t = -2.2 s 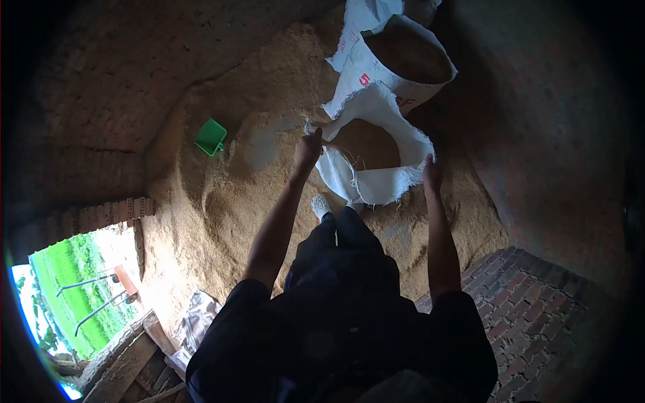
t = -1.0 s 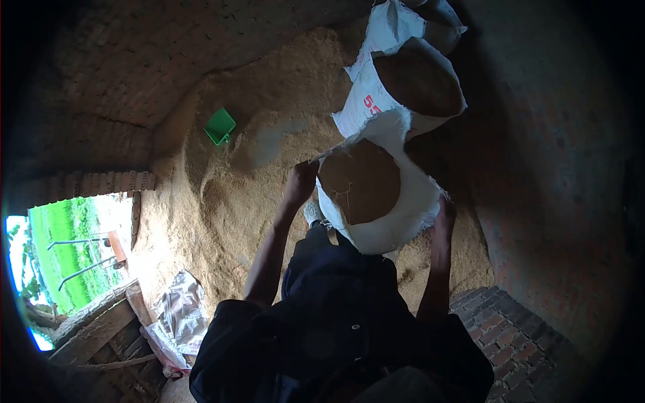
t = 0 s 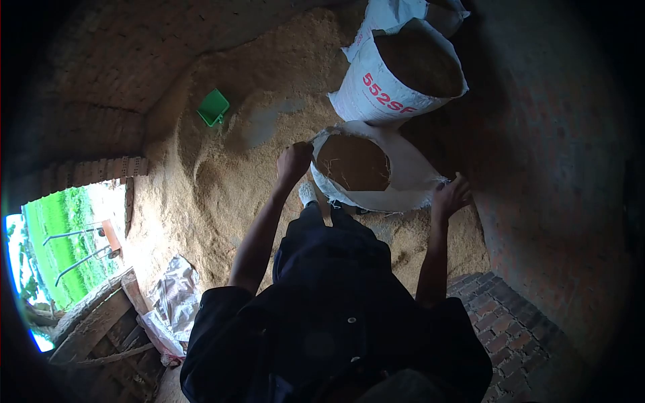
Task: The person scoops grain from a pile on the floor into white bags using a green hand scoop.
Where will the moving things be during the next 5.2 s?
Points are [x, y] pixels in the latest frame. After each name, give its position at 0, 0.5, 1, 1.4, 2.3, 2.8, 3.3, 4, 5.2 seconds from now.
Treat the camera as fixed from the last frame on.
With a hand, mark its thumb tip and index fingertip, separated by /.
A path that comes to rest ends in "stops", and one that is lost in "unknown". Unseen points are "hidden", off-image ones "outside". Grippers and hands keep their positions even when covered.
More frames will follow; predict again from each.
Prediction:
white woven sack: [373, 169] [374, 164] [351, 164] stops
green hand scoop: [213, 108] [213, 108] [213, 108] [213, 108] [212, 112] [269, 149] [214, 152] [208, 157] [203, 127]
left hand: [309, 147]/[307, 154] [318, 142]/[310, 146] [276, 136]/[272, 144] [203, 160]/[209, 166] [232, 213]/[238, 218] [195, 206]/[200, 214] [178, 175]/[184, 182] [193, 201]/[203, 207] [158, 166]/[158, 167]
right hand: [449, 180]/[456, 176] [390, 157]/[408, 137] [344, 92]/[348, 90] [243, 107]/[248, 110] [230, 116]/[232, 107] [288, 152]/[291, 150] [223, 156]/[225, 154] [218, 160]/[221, 159] [208, 155]/[210, 154]

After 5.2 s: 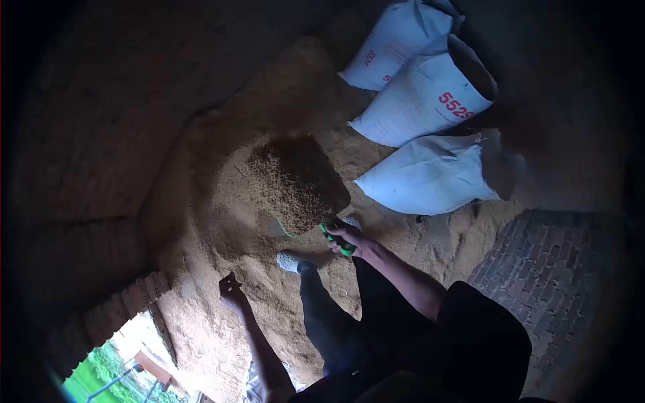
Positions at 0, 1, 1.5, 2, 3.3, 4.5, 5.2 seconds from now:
white woven sack: [438, 174] [448, 168] [448, 172] [456, 171] [329, 166] stops
green hand scoop: [307, 196] [554, 199] [531, 180] [550, 137] [246, 163] [214, 191] [216, 180]
left hand: [234, 276]/[233, 277] [468, 201]/[473, 190] [478, 212]/[480, 210] [476, 202]/[482, 192] [218, 265]/[226, 263] [198, 240]/[203, 246] [232, 260]/[242, 273]
right hand: [328, 230]/[325, 228] [527, 221]/[522, 217] [508, 183]/[503, 178] [553, 172]/[553, 151] [284, 174]/[288, 167] [253, 199]/[258, 190] [255, 185]/[256, 183]

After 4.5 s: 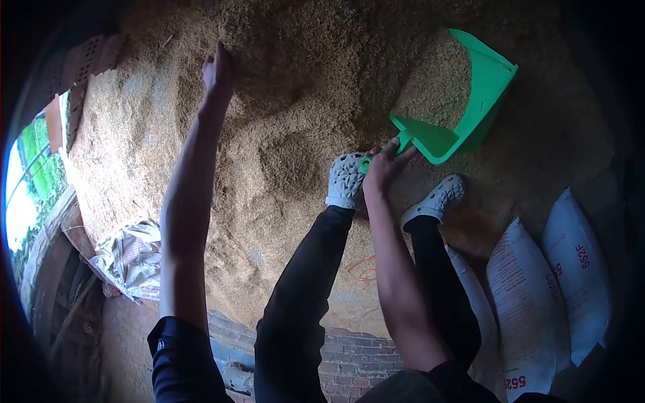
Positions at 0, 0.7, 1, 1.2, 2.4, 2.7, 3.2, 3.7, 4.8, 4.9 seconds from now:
green hand scoop: [451, 99] [463, 101] [457, 101] [464, 104] [361, 142] [371, 81] [393, 127] hidden outside outside
left hand: [221, 41]/[220, 52] [231, 140]/[225, 162] [311, 45]/[301, 65] [412, 39]/[377, 44] outside outside [315, 51]/outside unknown
right hand: [398, 140]/[420, 138] [437, 141]/[438, 138] [420, 149]/[425, 141] [426, 146]/[428, 139] [349, 191]/[352, 190] [369, 112]/[371, 115] [381, 167]/[385, 181] [544, 373]/[539, 371] outside outside

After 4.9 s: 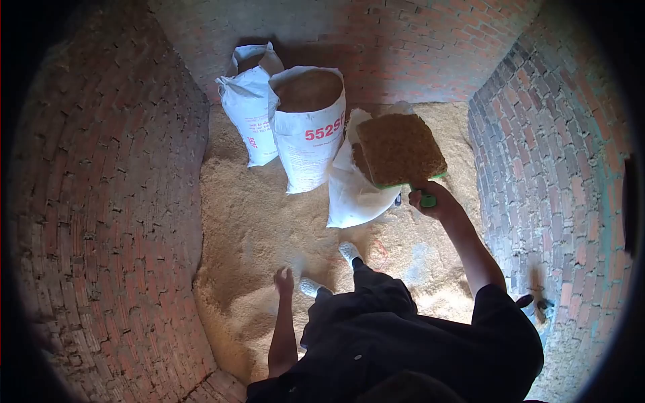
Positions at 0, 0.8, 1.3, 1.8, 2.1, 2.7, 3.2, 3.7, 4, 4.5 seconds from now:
white woven sack: [355, 186] [355, 186] [355, 186] [355, 186] [365, 162] [371, 166] [356, 170] stops
green hand scoop: [401, 154] [391, 131] [385, 135] [392, 131] [427, 136] [444, 124] [382, 104] [254, 241] [252, 267] [249, 184]
left hand: [290, 268]/[285, 265] [332, 206]/[325, 207] [313, 297]/[309, 304] [378, 207]/[378, 194] [378, 183]/[379, 172] [387, 196]/[382, 189] [394, 193]/[393, 191] [276, 251]/[279, 255] [275, 281]/[275, 279] [275, 279]/[278, 281]
right hand: [415, 183]/[416, 185] [400, 149]/[400, 146] [403, 152]/[403, 146] [413, 158]/[414, 148] [447, 176]/[448, 166] [459, 168]/[459, 161] [417, 137]/[414, 121] [277, 234]/[281, 235] [267, 268]/[270, 268] [259, 193]/[263, 188]

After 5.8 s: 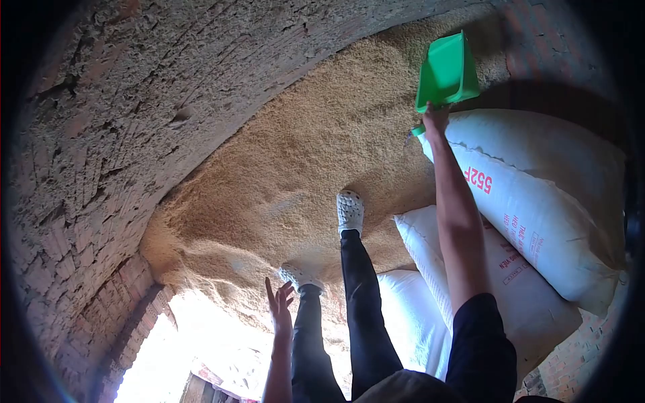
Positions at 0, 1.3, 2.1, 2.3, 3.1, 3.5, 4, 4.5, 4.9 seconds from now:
green hand scoop: [446, 74] [353, 120] [439, 97] [399, 107] [449, 102] [418, 123] [313, 182] [414, 199] [370, 161]
left hand: [280, 289]/[267, 278] [299, 271]/[281, 262] [291, 244]/[272, 231] [293, 243]/[277, 226] [275, 207]/[266, 196] [282, 217]/[271, 205] [271, 249]/[259, 238] [245, 256]/[231, 246] [245, 265]/[228, 253]
right hand: [426, 102]/[438, 99] [357, 165]/[361, 157] [413, 130]/[426, 125] [377, 144]/[385, 138] [432, 129]/[454, 117] [399, 151]/[411, 143] [335, 210]/[337, 197] [385, 208]/[407, 213] [344, 184]/[363, 176]

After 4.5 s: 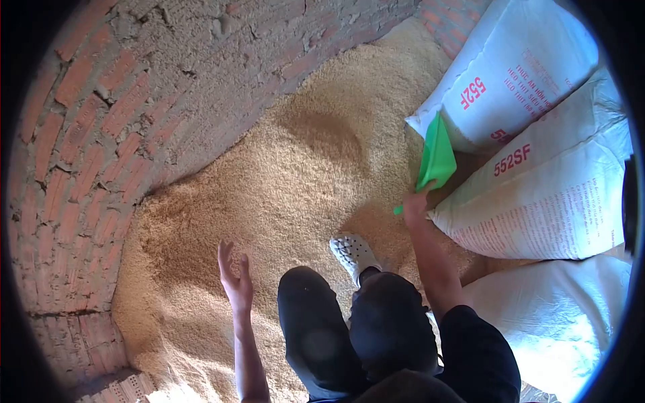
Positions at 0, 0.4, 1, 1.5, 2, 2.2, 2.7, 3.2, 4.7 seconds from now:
green hand scoop: [436, 156] [378, 135] [226, 205] [410, 101] [326, 132] [276, 172] [365, 102] [390, 67] [377, 69]
left hand: [243, 256]/[222, 239] [244, 263]/[217, 248] [233, 257]/[201, 243] [248, 254]/[226, 242] [258, 229]/[231, 216] [266, 218]/[236, 205] [253, 212]/[217, 200] [245, 198]/[211, 195] unknown
right hand: [414, 188]/[438, 179] [361, 174]/[378, 160] [278, 231]/[263, 204] [402, 136]/[417, 122] [314, 180]/[320, 167] [297, 221]/[298, 211] [388, 146]/[387, 141] [379, 97]/[397, 82] [377, 103]/[382, 96]

